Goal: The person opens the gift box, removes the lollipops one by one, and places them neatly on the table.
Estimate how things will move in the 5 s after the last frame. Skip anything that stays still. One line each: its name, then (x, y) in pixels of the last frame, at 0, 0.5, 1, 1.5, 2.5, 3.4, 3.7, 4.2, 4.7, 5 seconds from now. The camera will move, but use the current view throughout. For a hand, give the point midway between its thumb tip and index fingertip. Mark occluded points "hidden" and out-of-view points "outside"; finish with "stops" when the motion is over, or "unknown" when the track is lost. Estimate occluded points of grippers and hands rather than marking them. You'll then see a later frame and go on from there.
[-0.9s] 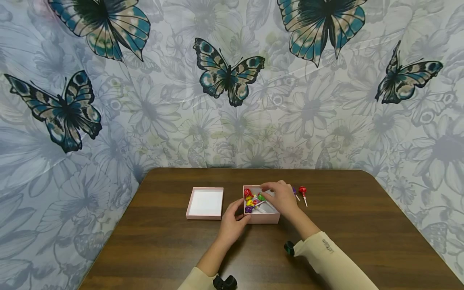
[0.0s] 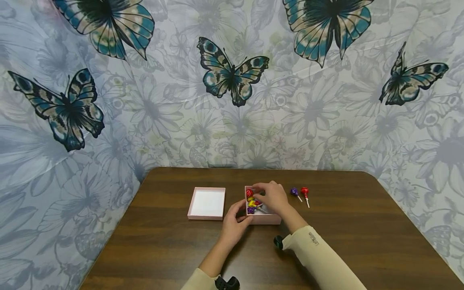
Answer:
red lollipop: (249, 193) (249, 193) (249, 193) (249, 193) (249, 194) (256, 186) (261, 183) (269, 181) (285, 179) (291, 179)
right hand: (252, 193) (249, 194) (249, 194) (250, 194) (249, 194) (256, 187) (261, 184) (270, 181) (286, 180) (293, 180)

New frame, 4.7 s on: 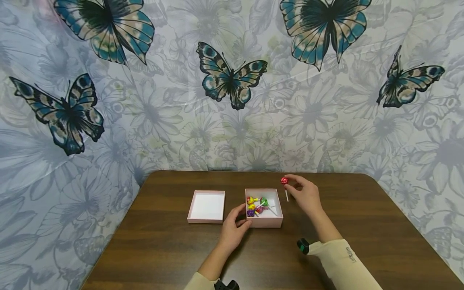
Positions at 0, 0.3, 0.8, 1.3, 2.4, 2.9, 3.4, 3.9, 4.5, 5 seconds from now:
red lollipop: (284, 181) (290, 181) (304, 182) (316, 188) (317, 193) stops
right hand: (285, 182) (293, 182) (306, 182) (319, 187) (319, 193) (317, 193) (318, 193) (317, 194) (319, 198) (320, 200)

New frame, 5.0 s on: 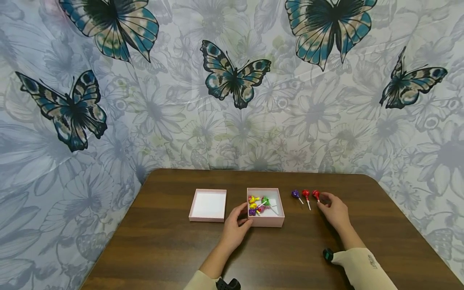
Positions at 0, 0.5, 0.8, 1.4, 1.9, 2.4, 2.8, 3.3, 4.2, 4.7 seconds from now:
right hand: (322, 200) (323, 200) (324, 197) (312, 189) (297, 189) (283, 192) (271, 198) (259, 203) (252, 209) (252, 213)

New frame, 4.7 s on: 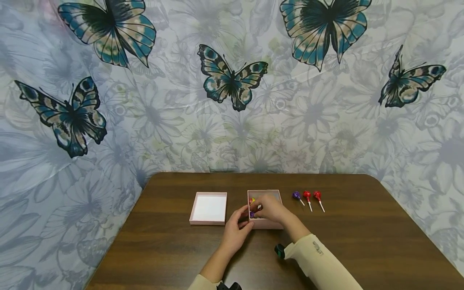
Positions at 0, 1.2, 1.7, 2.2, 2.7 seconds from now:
purple lollipop: (252, 214) (252, 215) (252, 213) (253, 209) (259, 204)
right hand: (252, 215) (252, 217) (252, 216) (253, 211) (259, 206)

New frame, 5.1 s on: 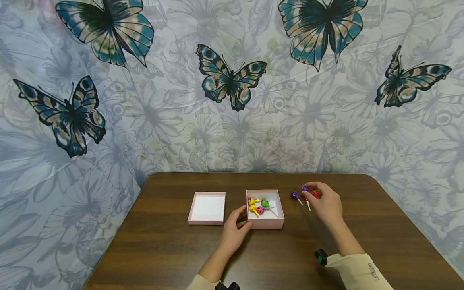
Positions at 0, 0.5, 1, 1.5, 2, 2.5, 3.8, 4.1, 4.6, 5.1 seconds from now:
purple lollipop: (305, 190) (318, 190) (326, 191) (328, 193) (328, 194) stops
right hand: (306, 191) (320, 190) (327, 191) (331, 193) (330, 195) (330, 195) (327, 194) (329, 194) stops

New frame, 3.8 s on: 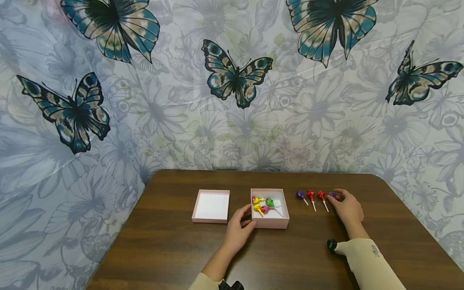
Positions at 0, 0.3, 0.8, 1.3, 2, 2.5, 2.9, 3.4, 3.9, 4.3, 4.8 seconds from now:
right hand: (333, 194) (335, 194) (335, 194) (337, 193) (325, 188) (307, 191) (294, 196) (284, 201) (272, 204) (265, 205) (263, 208)

